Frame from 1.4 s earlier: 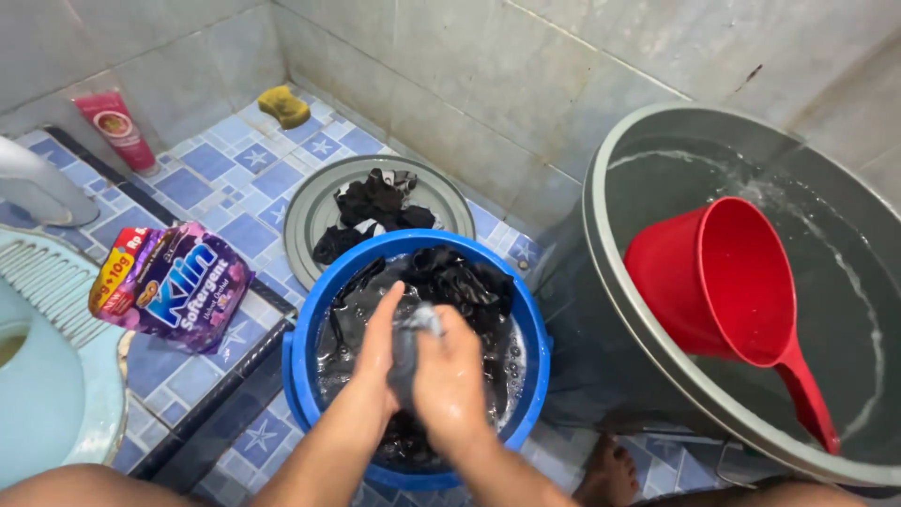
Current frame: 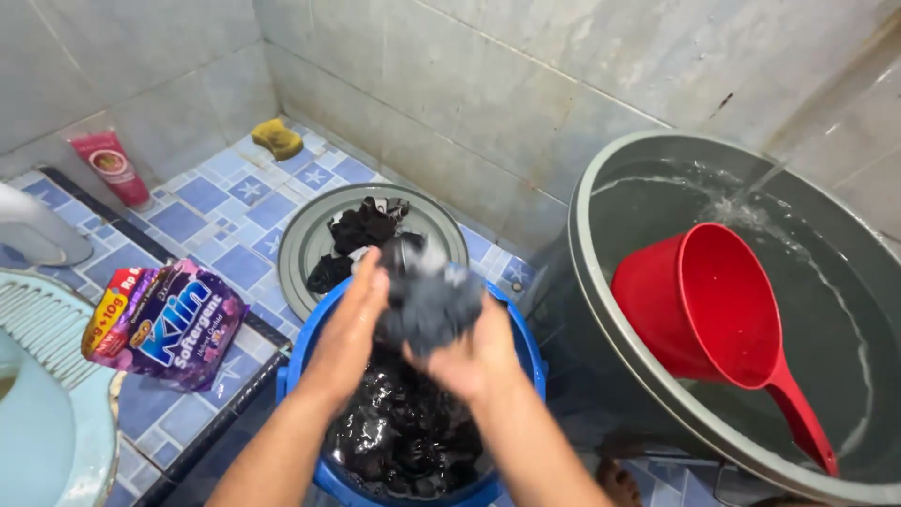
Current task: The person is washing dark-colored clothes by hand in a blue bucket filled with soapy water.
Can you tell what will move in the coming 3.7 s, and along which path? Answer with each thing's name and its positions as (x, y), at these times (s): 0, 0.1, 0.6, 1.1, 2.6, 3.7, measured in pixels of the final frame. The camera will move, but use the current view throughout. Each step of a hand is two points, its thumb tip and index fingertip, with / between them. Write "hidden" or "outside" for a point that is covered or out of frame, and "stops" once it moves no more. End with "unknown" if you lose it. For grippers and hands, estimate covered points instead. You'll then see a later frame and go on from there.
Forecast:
small gray garment: (428, 301) (432, 231) (382, 231) stops
wet black garment: hidden hidden hidden (395, 359) (439, 284) (443, 328)
left hand: (375, 279)/(372, 249) (349, 266)/(343, 245) (368, 364)/(334, 305) (386, 314)/(386, 331) (385, 233)/(381, 217) (432, 312)/(429, 304)
right hand: (473, 284)/(433, 279) (486, 215)/(434, 205) (462, 295)/(444, 299) (447, 370)/(436, 361) (540, 248)/(521, 264) (464, 325)/(455, 321)

